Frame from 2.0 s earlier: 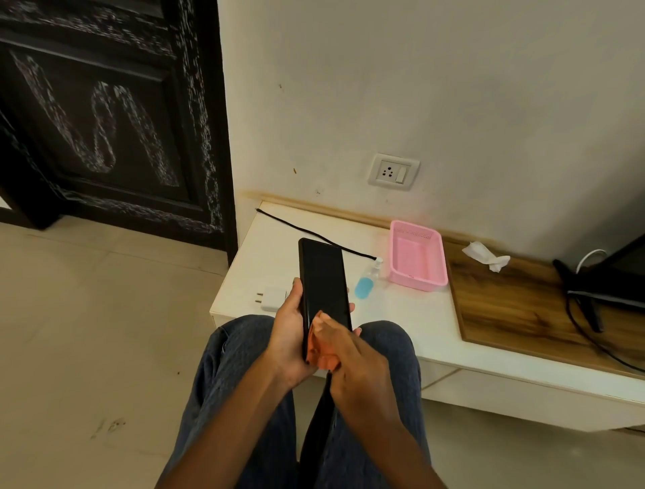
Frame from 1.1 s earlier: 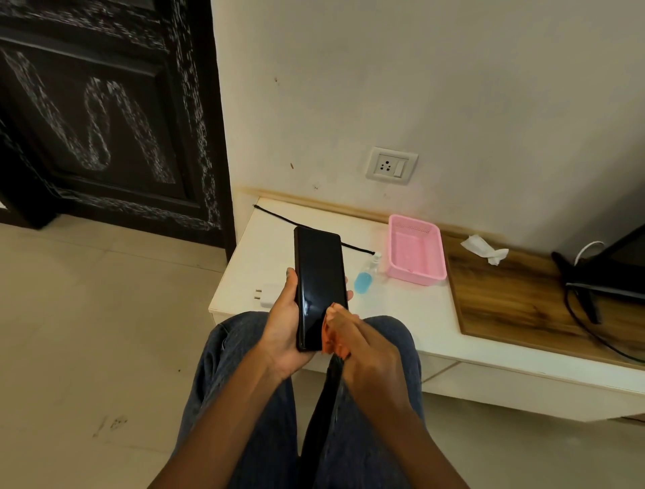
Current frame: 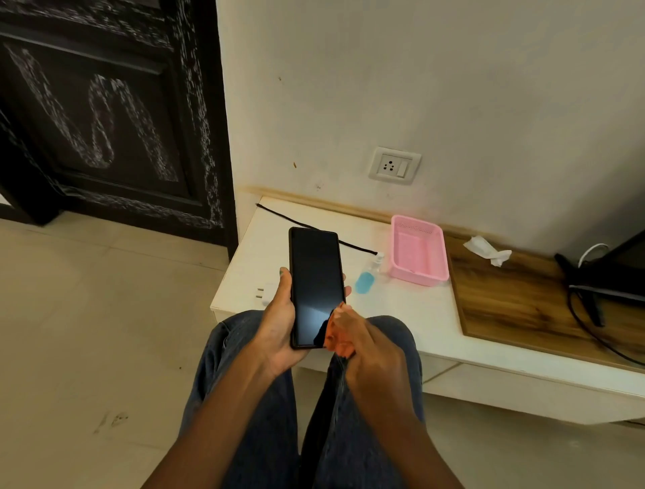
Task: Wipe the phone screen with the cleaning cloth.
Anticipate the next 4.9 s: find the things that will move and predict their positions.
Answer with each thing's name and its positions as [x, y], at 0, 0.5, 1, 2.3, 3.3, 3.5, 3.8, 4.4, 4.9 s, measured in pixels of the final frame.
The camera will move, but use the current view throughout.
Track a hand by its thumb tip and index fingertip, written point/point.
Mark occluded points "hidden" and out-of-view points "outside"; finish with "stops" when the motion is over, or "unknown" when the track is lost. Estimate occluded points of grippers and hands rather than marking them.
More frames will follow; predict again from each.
black smartphone: [316, 288] [328, 298] [335, 298] [330, 299] [311, 295] [318, 296] [321, 297] [317, 292] [331, 305]
orange cleaning cloth: [338, 334] [347, 290] [353, 302] [315, 321] [319, 374] [298, 376] [304, 377] [339, 355] [348, 287]
left hand: [285, 269]/[337, 278] [302, 277]/[348, 290] [310, 275]/[354, 288] [308, 279]/[346, 299] [283, 275]/[327, 283] [289, 273]/[335, 289] [290, 275]/[339, 286] [287, 272]/[334, 280] [305, 280]/[345, 290]
right hand: [348, 324]/[335, 314] [351, 297]/[346, 279] [362, 300]/[352, 289] [319, 318]/[306, 293] [322, 372]/[313, 355] [301, 362]/[288, 352] [312, 367]/[296, 354] [344, 343]/[338, 327] [360, 301]/[345, 275]

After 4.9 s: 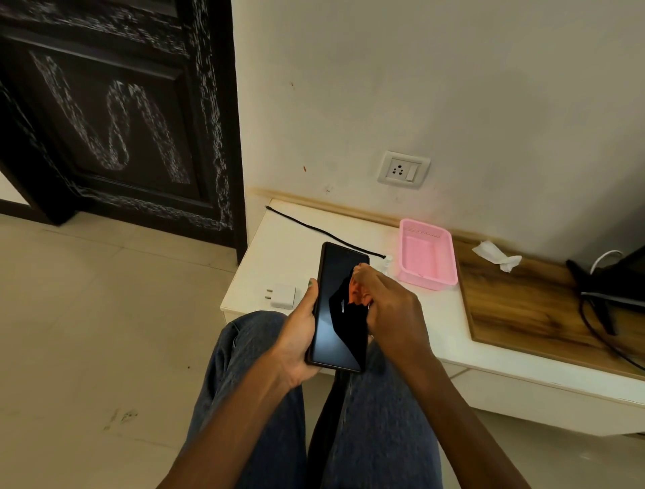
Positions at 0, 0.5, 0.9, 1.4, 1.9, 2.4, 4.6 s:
black smartphone: [341, 307] [349, 319] [345, 321] [341, 322] [342, 322] [340, 319] [351, 320]
orange cleaning cloth: [358, 288] [367, 284] [390, 278] [374, 281] [367, 279] [393, 280] [369, 274]
left hand: [315, 281]/[355, 292] [325, 290]/[367, 306] [321, 293]/[366, 311] [317, 293]/[361, 311] [318, 292]/[363, 311] [320, 291]/[360, 309] [331, 287]/[367, 300]
right hand: [369, 303]/[355, 276] [380, 292]/[365, 275] [396, 269]/[399, 256] [386, 276]/[385, 269] [388, 268]/[377, 255] [409, 261]/[404, 268] [377, 310]/[374, 276]

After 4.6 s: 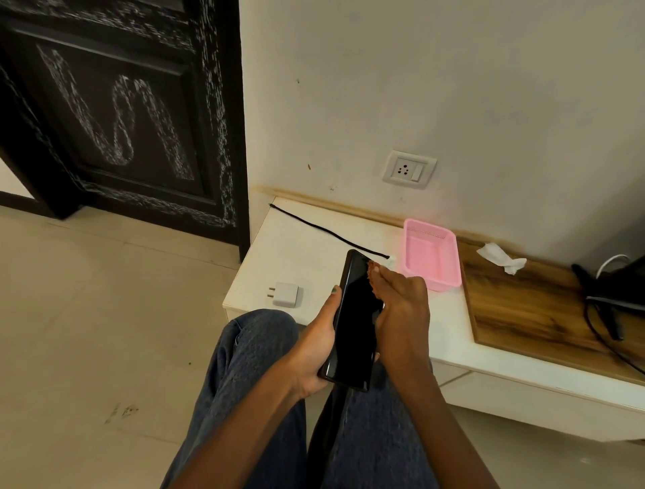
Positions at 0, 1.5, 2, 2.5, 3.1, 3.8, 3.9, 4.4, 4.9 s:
black smartphone: [355, 321] [347, 319] [346, 320] [337, 309] [335, 315] [318, 306] [316, 305] [321, 300] [328, 290]
orange cleaning cloth: [373, 274] [358, 263] [352, 269] [325, 295] [331, 254] [304, 325] [300, 336] [328, 338] [339, 319]
left hand: [335, 287]/[371, 300] [335, 287]/[372, 301] [335, 287]/[372, 303] [316, 286]/[353, 307] [322, 282]/[360, 294] unknown
right hand: [381, 312]/[378, 277] [356, 292]/[359, 267] [361, 304]/[353, 272] [379, 342]/[384, 312] [339, 269]/[335, 250] unknown

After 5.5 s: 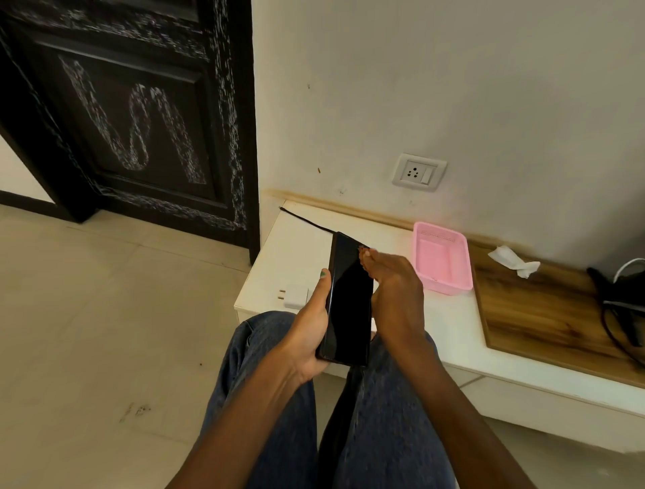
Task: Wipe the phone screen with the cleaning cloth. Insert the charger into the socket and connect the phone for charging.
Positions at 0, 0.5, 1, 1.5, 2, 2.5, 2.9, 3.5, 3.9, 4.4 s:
black smartphone: [349, 299] [347, 311] [333, 300] [331, 292] [324, 287] [339, 296] [344, 297] stops
orange cleaning cloth: [364, 255] [350, 272] [322, 341] [362, 341] [374, 327] [359, 341] [360, 334] [361, 329] [376, 313] [394, 311]
left hand: [326, 272]/[363, 283] [329, 281]/[367, 295] [304, 278]/[346, 295] [304, 270]/[344, 283] [302, 267]/[330, 276] [324, 270]/[345, 283] [324, 281]/[339, 289] [322, 278]/[328, 292] [323, 285]/[322, 290] [309, 283]/[307, 269]
right hand: [374, 278]/[366, 250] [361, 309]/[349, 280] [336, 363]/[322, 342] [355, 335]/[341, 321] [366, 302]/[359, 312] [354, 321]/[352, 321] [358, 316]/[356, 316] [363, 313]/[355, 311] [378, 305]/[385, 303] [402, 304]/[418, 304]

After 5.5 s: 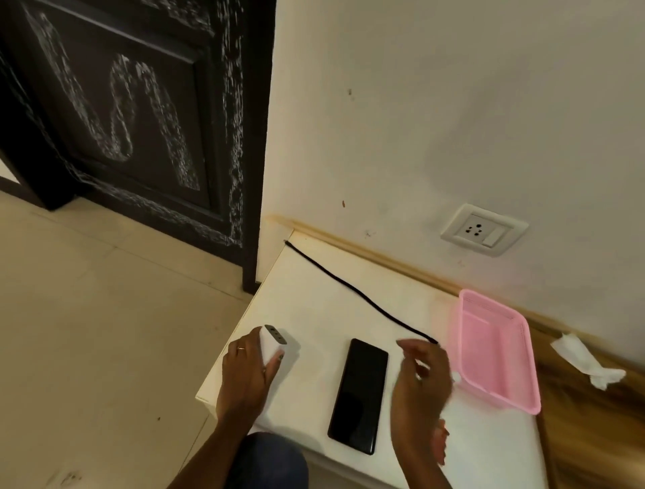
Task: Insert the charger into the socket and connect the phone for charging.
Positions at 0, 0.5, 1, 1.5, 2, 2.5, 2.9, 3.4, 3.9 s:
white charger adapter: [272, 343] [268, 342] [268, 341] [269, 339] [274, 370] outside outside outside outside
black charging cable: [360, 293] [365, 297] [365, 304] [381, 292] outside outside outside outside outside
left hand: [278, 349]/[258, 332] [274, 346]/[254, 329] [274, 343]/[252, 327] [272, 345]/[253, 328] [291, 385]/[266, 342] outside/[317, 467] outside/[352, 481] outside outside
right hand: [406, 358]/[399, 342] [301, 252]/[307, 245] [305, 264]/[303, 263] [371, 223]/[365, 203] [453, 478]/[453, 454] outside outside outside outside

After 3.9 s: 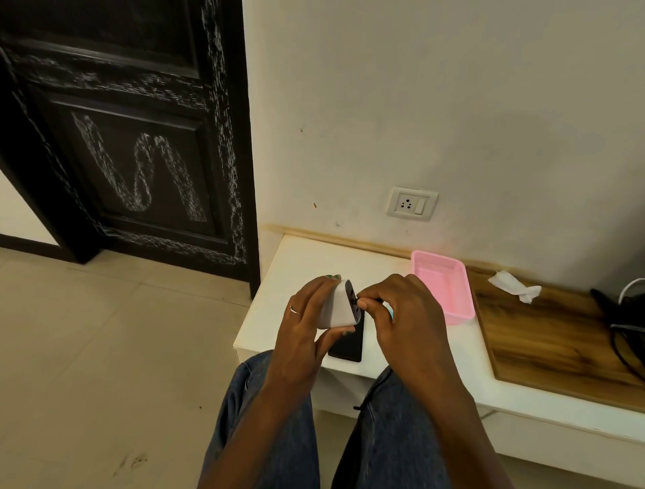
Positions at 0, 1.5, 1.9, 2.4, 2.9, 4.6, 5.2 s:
white charger adapter: [341, 305] [383, 285] [398, 243] [408, 212] hidden [406, 208] [406, 208]
black charging cable: [373, 390] [384, 379] [401, 323] [378, 277] hidden hidden [373, 272]
left hand: [353, 318]/[334, 276] [366, 299]/[365, 280] [370, 294]/[392, 299] [350, 319]/[357, 325] unknown
right hand: [362, 298]/[360, 296] [372, 303]/[389, 267] [388, 258]/[400, 236] [396, 220]/[409, 209] unknown

